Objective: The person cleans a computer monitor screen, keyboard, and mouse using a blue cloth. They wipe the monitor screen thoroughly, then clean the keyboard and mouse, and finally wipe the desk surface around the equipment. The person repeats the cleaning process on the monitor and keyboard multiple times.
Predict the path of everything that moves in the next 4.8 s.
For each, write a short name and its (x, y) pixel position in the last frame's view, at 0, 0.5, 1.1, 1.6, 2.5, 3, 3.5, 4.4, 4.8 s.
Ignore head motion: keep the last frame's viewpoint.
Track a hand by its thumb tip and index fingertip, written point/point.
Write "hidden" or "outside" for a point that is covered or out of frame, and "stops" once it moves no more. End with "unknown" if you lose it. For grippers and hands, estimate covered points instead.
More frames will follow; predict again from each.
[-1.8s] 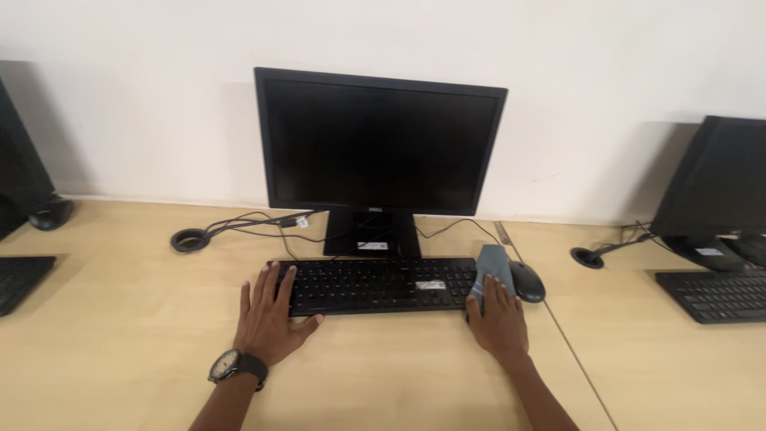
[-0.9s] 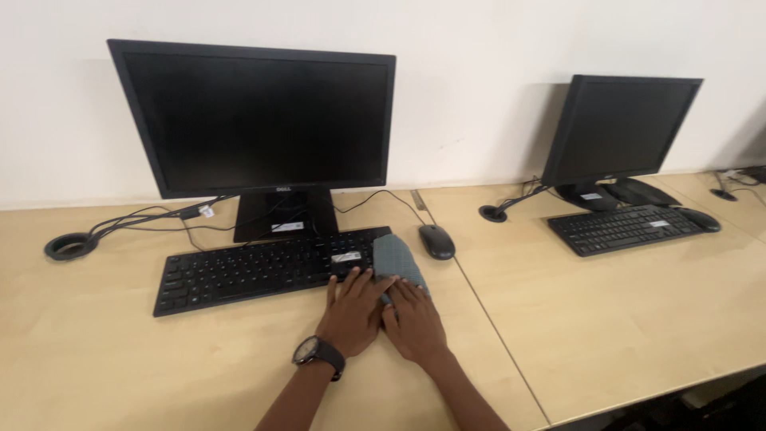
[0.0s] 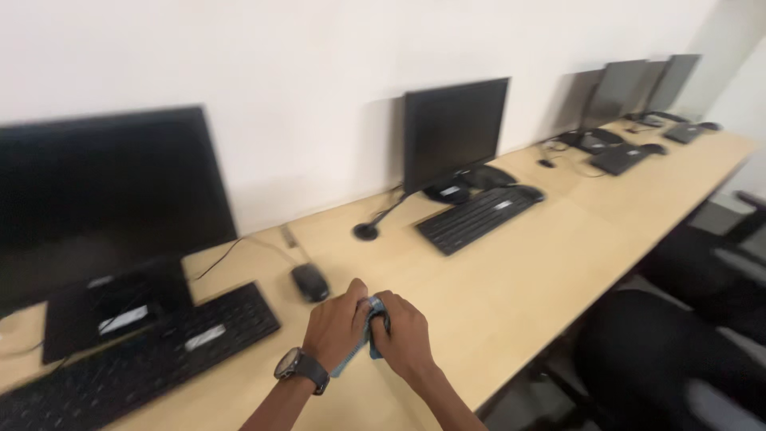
blue plaid cloth: (369, 326) (447, 296) (538, 244) (506, 201) (442, 202) (448, 221) (445, 236) (456, 228) (460, 234)
left hand: (366, 306)/(362, 304) (443, 269)/(430, 277) (494, 220)/(487, 230) (481, 178)/(471, 184) (450, 267)/(444, 238) (465, 273)/(444, 252) (472, 286)/(443, 271) (471, 271)/(441, 255) (482, 281)/(456, 268)
right hand: (379, 321)/(376, 309) (475, 285)/(469, 279) (564, 218)/(545, 228) (531, 191)/(521, 193) (474, 243)/(464, 214) (478, 267)/(454, 238) (481, 286)/(458, 261) (473, 276)/(458, 245) (490, 284)/(477, 253)

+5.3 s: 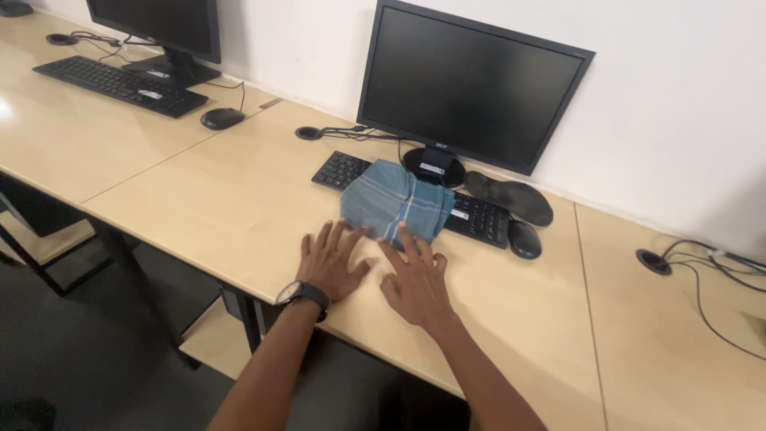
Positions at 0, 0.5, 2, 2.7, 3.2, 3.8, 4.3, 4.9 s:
blue plaid cloth: (397, 205) (399, 218) (402, 226) (555, 282) (553, 282) (555, 269) (556, 267) (545, 251)
black keyboard: (410, 200) (410, 200) (410, 200) (427, 190) (445, 182) (483, 172) stops
black mouse pad with wrist rest: (512, 198) (512, 198) (512, 198) (512, 198) (512, 198) (532, 197) (550, 202) outside
left hand: (373, 261)/(362, 226) (316, 211)/(294, 185) (315, 214)/(296, 187) (357, 208)/(331, 167) (397, 192)/(370, 166) (502, 201)/(490, 190) (526, 185)/(517, 178) (761, 210)/(752, 166)
right hand: (385, 281)/(383, 241) (360, 228)/(379, 199) (361, 225)/(392, 198) (511, 269)/(546, 249) (507, 271)/(540, 256) (508, 260)/(536, 248) (511, 256)/(537, 243) (503, 258)/(529, 244)

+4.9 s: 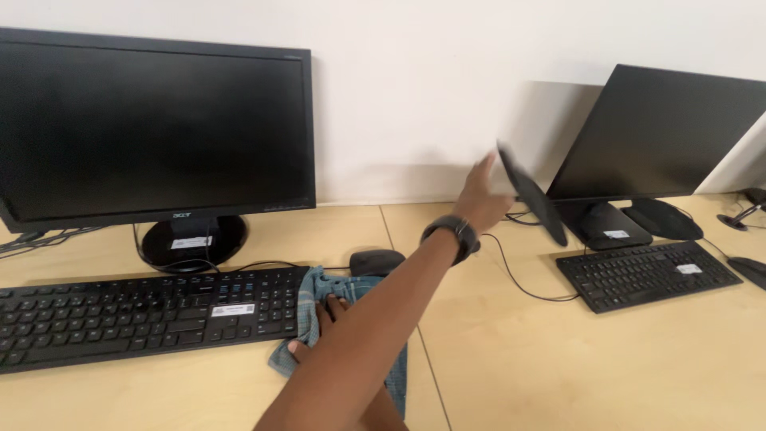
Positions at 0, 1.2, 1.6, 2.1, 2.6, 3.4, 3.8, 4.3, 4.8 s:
blue plaid cloth: (341, 317) (441, 338) (413, 338) (402, 290) (382, 252) (431, 241) (423, 245) (446, 284) (459, 319)
black wired mouse: (377, 262) (377, 262) (409, 263) (368, 232) (331, 237) (336, 231) (345, 221) stops
black mouse pad with wrist rest: (531, 194) (558, 253) stops
left hand: (510, 202)/(493, 158) (371, 291)/(356, 259) (398, 279)/(386, 250) (368, 246)/(342, 226) (342, 234)/(306, 231) (346, 245)/(316, 224) (376, 260)/(375, 235) (410, 301)/(409, 265) (441, 330)/(428, 291)
right hand: (295, 348)/(327, 307) (386, 338)/(418, 308) (358, 348)/(370, 307) (363, 296)/(368, 280) (343, 259)/(345, 240) (399, 240)/(418, 221) (390, 246)/(403, 226) (415, 290)/(422, 262) (426, 323)/(439, 291)

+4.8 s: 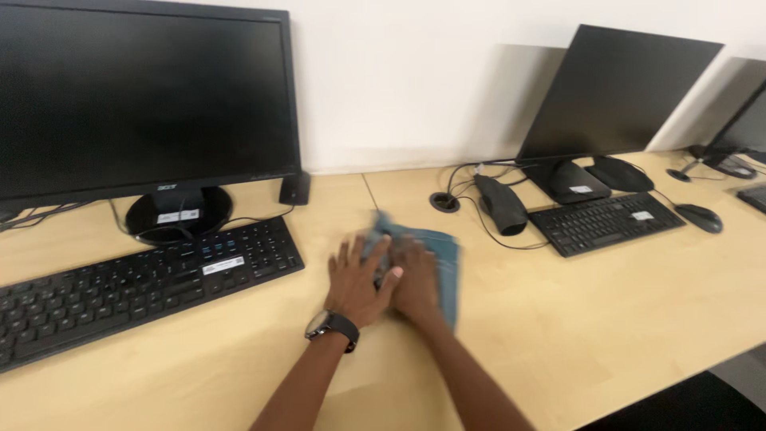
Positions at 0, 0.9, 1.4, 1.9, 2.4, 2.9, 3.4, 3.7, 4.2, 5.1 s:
blue plaid cloth: (415, 263) (502, 302) (636, 320) (530, 346) (488, 289) (655, 327) (415, 334) (488, 304) (642, 319) (381, 231)
left hand: (397, 271)/(383, 237) (520, 302)/(496, 268) (532, 313)/(511, 279) (547, 281)/(520, 259) (544, 286)/(524, 259) (526, 287)/(506, 258) (548, 278)/(509, 261) (528, 265)/(498, 254) (495, 272)/(477, 248) (367, 220)/(347, 198)
right hand: (384, 270)/(395, 240) (468, 312)/(472, 277) (593, 292)/(617, 280) (472, 337)/(486, 311) (467, 305)/(472, 264) (614, 300)/(641, 291) (389, 345)/(398, 310) (458, 305)/(461, 281) (611, 293)/(640, 290) (352, 241)/(355, 216)

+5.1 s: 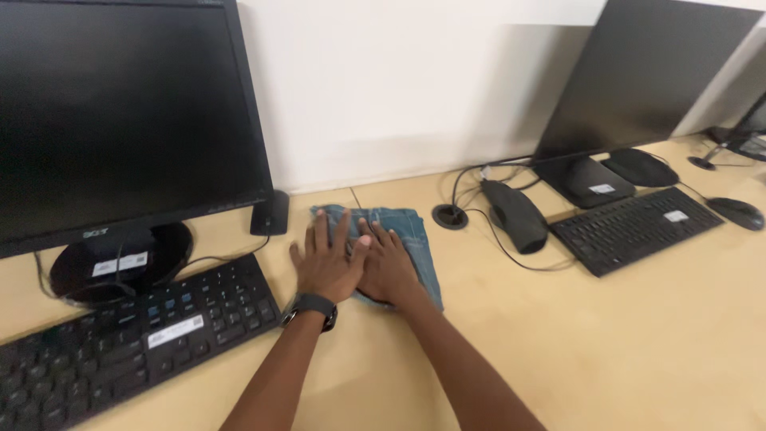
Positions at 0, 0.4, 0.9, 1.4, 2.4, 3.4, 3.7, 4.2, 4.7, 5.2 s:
blue plaid cloth: (383, 251) (370, 202) (422, 188) (363, 210) (425, 292) (265, 348) (165, 430) (226, 317) outside outside
black keyboard: (114, 345) (114, 345) (114, 345) (114, 345) (114, 345) (40, 326) (166, 255) (130, 271) outside hidden
left hand: (365, 241)/(341, 215) (357, 194)/(330, 180) (357, 189)/(330, 179) (353, 205)/(314, 192) (306, 303)/(278, 279) outside outside (103, 239)/(65, 221) (30, 271)/(37, 259) (27, 357)/(9, 304)
right hand: (350, 265)/(352, 235) (337, 213)/(338, 185) (396, 176)/(430, 163) (329, 233)/(337, 187) (380, 278)/(416, 245) (231, 350)/(254, 304) outside/(125, 392) (143, 297)/(203, 261) outside outside

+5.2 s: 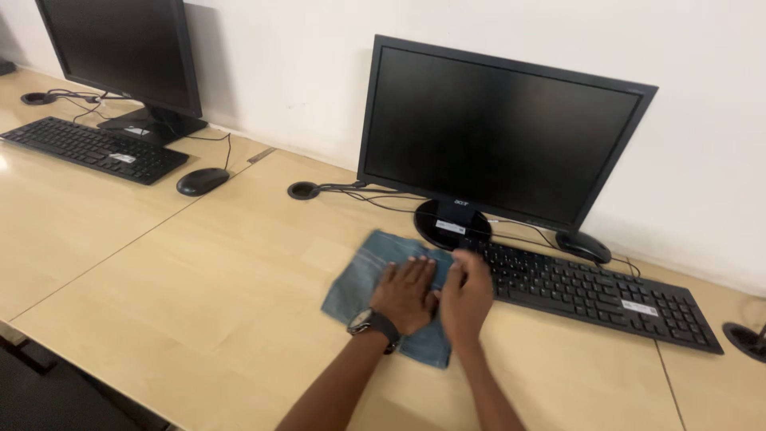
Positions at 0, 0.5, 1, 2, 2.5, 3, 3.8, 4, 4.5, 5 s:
blue plaid cloth: (393, 296) (405, 275) (339, 236) (177, 285) (205, 309) outside (405, 336) (391, 355) (330, 368) (248, 364)
left hand: (437, 298)/(431, 262) (436, 285)/(436, 249) (378, 234)/(364, 205) (195, 265)/(198, 276) (249, 315)/(242, 263) (2, 307)/(3, 299) (462, 383)/(474, 357) (417, 379)/(426, 368) (283, 315)/(294, 290) (363, 243)/(350, 239)
right hand: (458, 262)/(455, 252) (413, 259)/(417, 243) (390, 261)/(400, 238) (278, 266)/(288, 232) (183, 289)/(197, 259) (299, 265)/(309, 234) (407, 255)/(418, 234) (394, 282)/(406, 258) (289, 382)/(294, 320) (238, 346)/(238, 316)

